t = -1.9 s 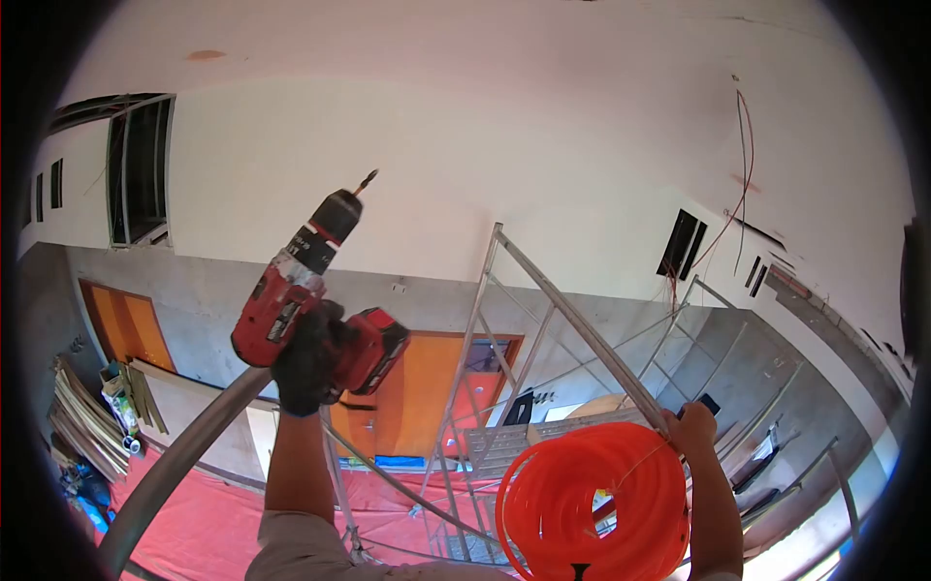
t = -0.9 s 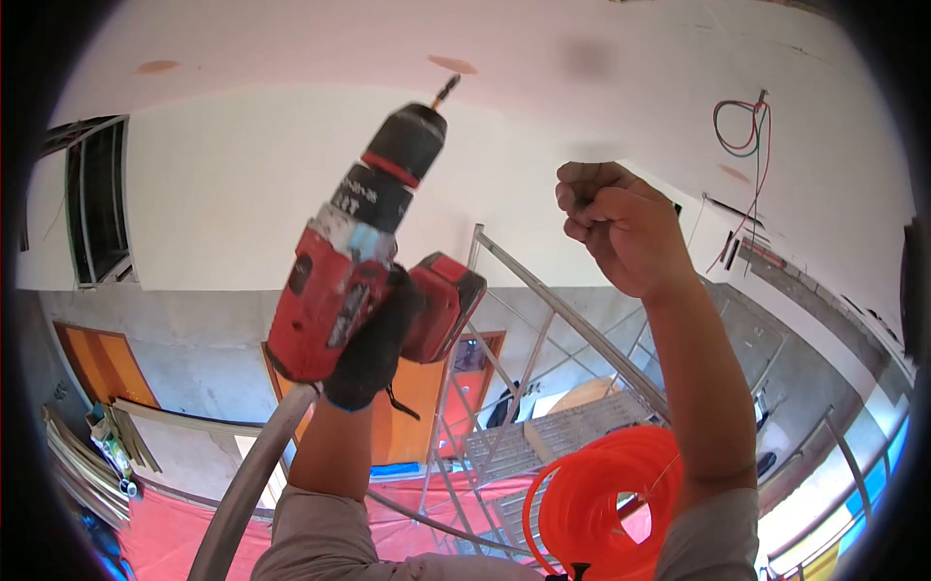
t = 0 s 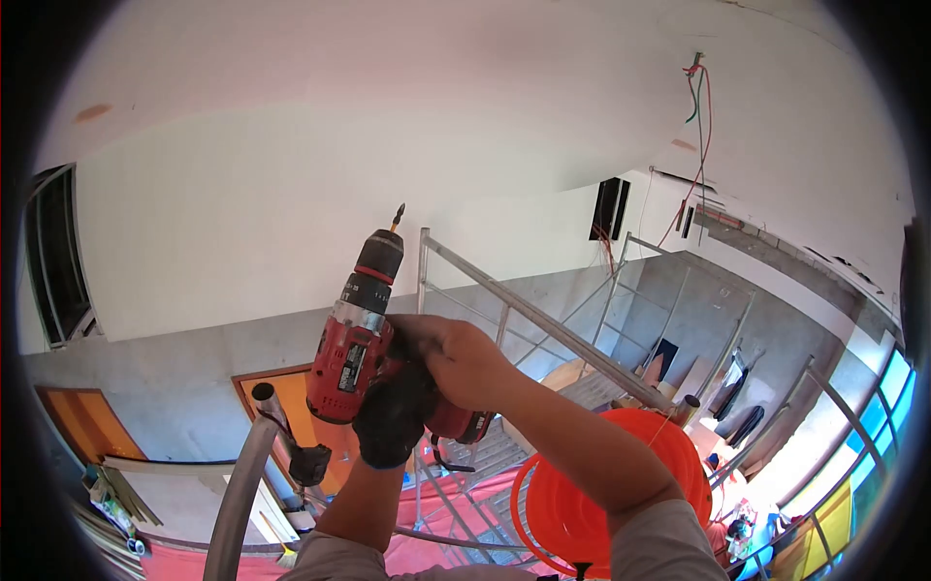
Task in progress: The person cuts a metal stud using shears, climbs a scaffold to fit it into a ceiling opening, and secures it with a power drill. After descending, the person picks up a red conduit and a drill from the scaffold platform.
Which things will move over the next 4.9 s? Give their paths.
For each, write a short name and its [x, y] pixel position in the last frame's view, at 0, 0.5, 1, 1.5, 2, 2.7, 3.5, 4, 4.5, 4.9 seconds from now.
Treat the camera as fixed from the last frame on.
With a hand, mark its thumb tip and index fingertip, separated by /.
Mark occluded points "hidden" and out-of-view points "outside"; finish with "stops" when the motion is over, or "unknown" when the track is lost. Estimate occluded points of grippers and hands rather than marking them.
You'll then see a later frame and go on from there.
red cordless drill: [356, 346] [396, 358] [431, 372] [439, 408] [427, 406] [399, 388] [367, 346] [259, 173] [265, 114] [266, 107]
small black screw: hidden hidden hidden hidden [561, 237] [497, 170] [415, 98] outside hidden hidden
left hand: [408, 374]/[407, 345] [444, 383]/[444, 355] [490, 401]/[479, 374] [487, 431]/[475, 397] [482, 429]/[469, 389] [445, 413]/[434, 371] [408, 346]/[395, 314] [324, 174]/[305, 154] [324, 121]/[310, 112] [326, 114]/[312, 107]
right hand: [426, 343]/[390, 319] [471, 368]/[445, 352] [543, 324]/[541, 313] [566, 247]/[556, 235] [585, 225]/[568, 209] [527, 212]/[520, 197] [411, 79]/[457, 46] outside outside outside

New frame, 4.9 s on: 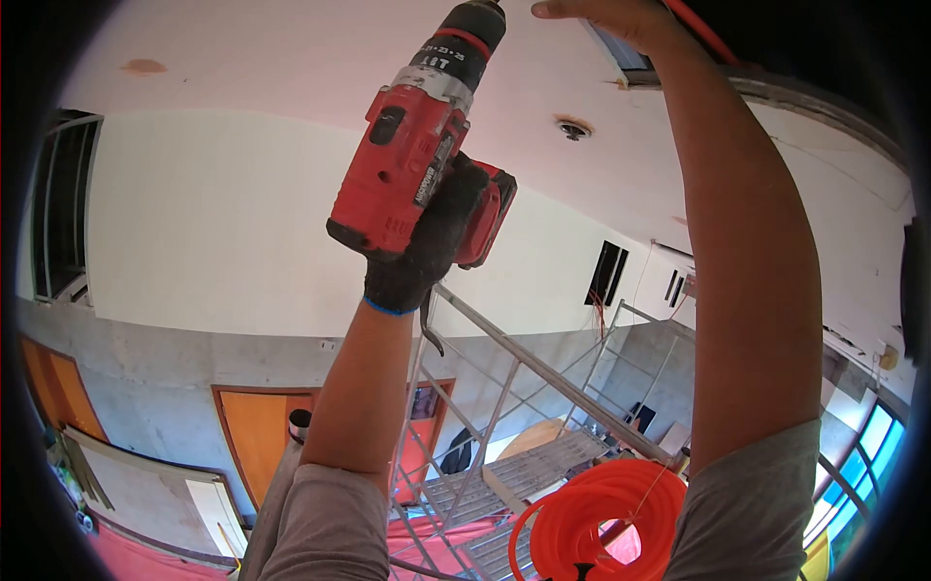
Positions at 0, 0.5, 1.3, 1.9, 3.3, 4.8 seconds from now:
red cordless drill: [412, 145] [409, 135] [420, 137] [419, 133] [427, 116] [440, 111]
left hand: [476, 176]/[456, 162] [475, 165]/[459, 155] [476, 165]/[463, 155] [478, 166]/[457, 132] [486, 152]/[469, 126] [485, 160]/[468, 127]

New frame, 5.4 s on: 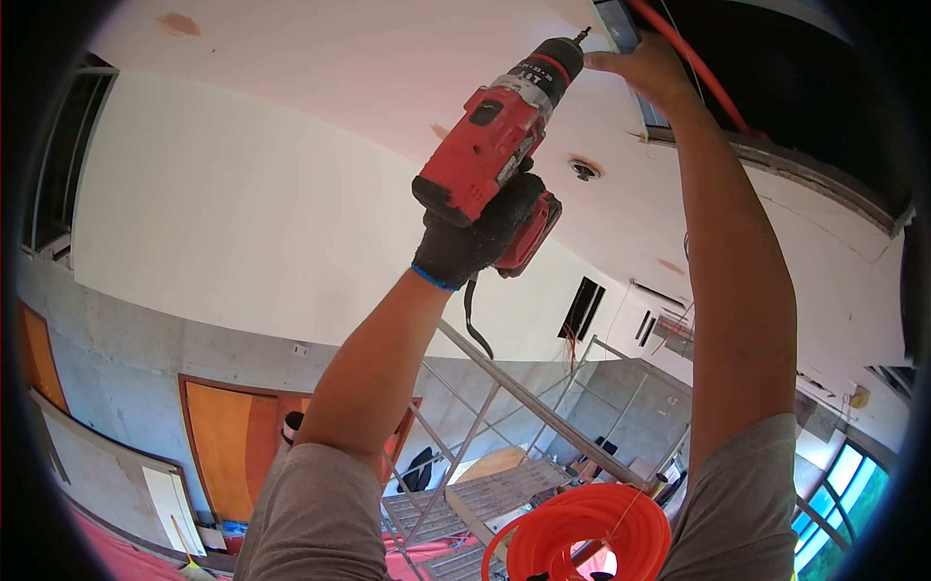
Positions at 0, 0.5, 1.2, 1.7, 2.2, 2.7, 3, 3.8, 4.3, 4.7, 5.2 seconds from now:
red cordless drill: [496, 137] [499, 138] [498, 136] [501, 137] [505, 124] [503, 124] [507, 129] [510, 131] [507, 125] [505, 123] [433, 243]
left hand: [532, 188]/[518, 155] [535, 191]/[524, 157] [533, 184]/[523, 154] [534, 187]/[527, 151] [548, 179]/[535, 147] [556, 176]/[541, 146] [559, 185]/[544, 150] [557, 185]/[546, 165] [555, 180]/[542, 153] [558, 178]/[545, 148] [476, 282]/[474, 244]
right hand: [583, 61]/[617, 51] [587, 67]/[618, 48] [586, 65]/[618, 45] [585, 61]/[619, 53] [583, 63]/[613, 50] [583, 64]/[615, 49] [585, 62]/[616, 51] [585, 66]/[618, 49] [582, 62]/[616, 45] [582, 64]/[616, 46] [611, 92]/[648, 50]

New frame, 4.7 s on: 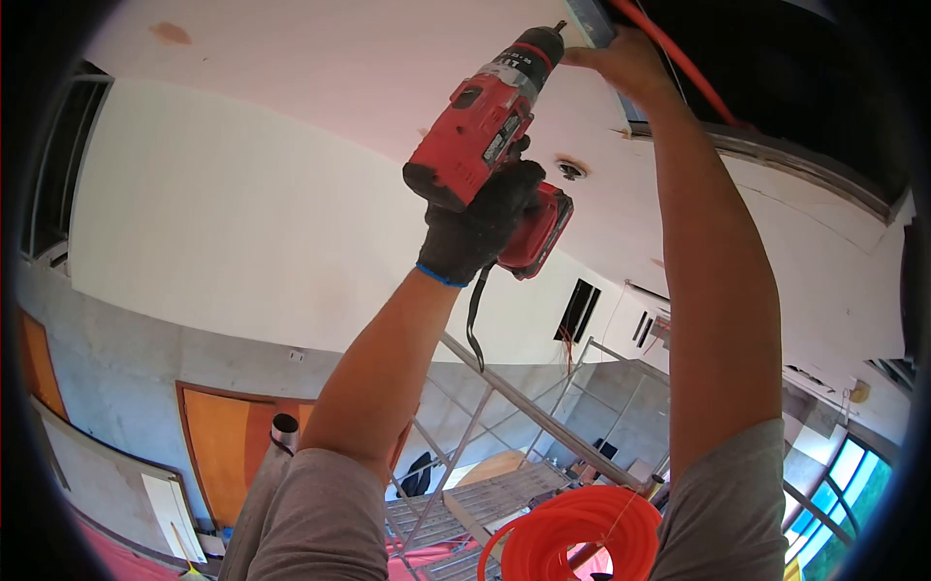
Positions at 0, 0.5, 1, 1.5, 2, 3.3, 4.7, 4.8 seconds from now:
red cordless drill: [479, 123] [408, 245] [405, 457] [455, 513] [453, 528] [504, 478] [533, 218] [535, 218]
left hand: [533, 176]/[520, 147] [451, 283]/[450, 245] [461, 474]/[447, 435] [473, 529]/[491, 491] [509, 540]/[498, 502] [536, 490]/[534, 458] [563, 257]/[554, 240] [568, 254]/[559, 241]
right hand: [559, 62]/[595, 42] [591, 89]/[629, 45] [656, 306]/[639, 265] [800, 572]/[799, 577] [715, 431]/[716, 408] [660, 361]/[643, 356] [573, 70]/[619, 54] [572, 68]/[619, 53]

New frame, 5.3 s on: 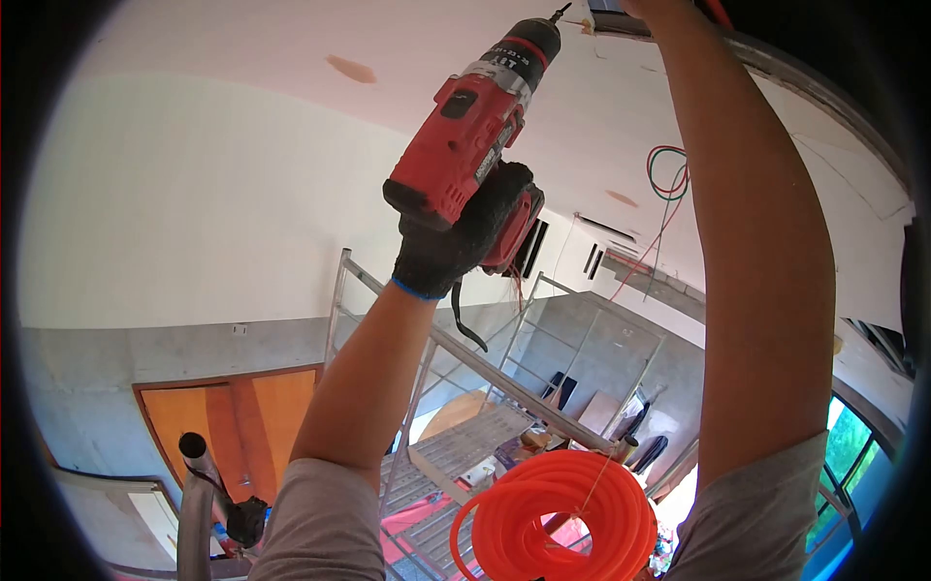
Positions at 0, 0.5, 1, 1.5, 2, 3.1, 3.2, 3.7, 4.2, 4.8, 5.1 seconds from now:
left hand: [520, 181]/[502, 166] [520, 179]/[505, 150] [512, 176]/[502, 144] [510, 171]/[497, 144] [522, 168]/[507, 140] [529, 168]/[518, 149] [530, 166]/[517, 147] stops

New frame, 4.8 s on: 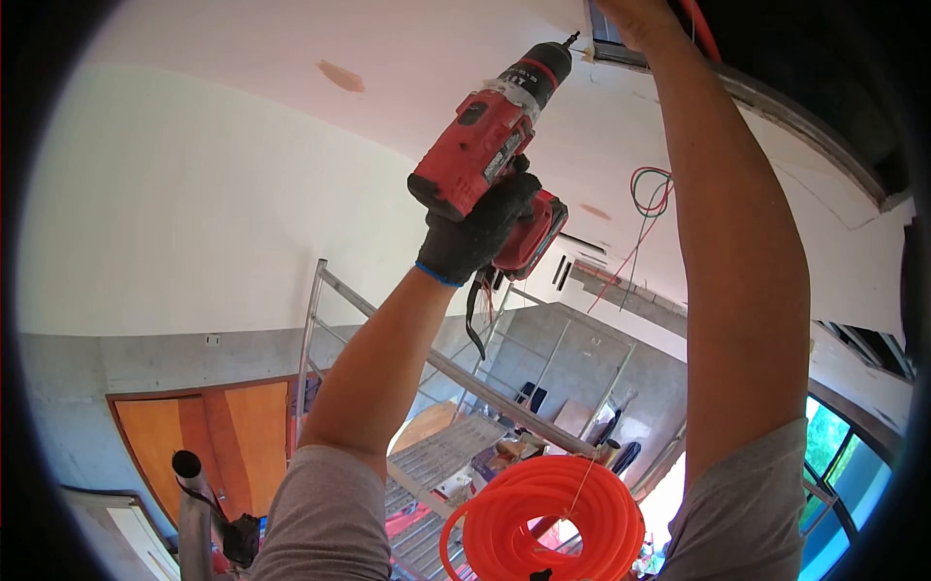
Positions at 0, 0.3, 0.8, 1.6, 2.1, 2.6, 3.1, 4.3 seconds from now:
left hand: [529, 185]/[515, 162] [529, 184]/[516, 161] [530, 188]/[517, 161] [528, 186]/[517, 159] [528, 185]/[516, 160] [529, 183]/[521, 163] [551, 188]/[536, 172] [544, 179]/[529, 144]

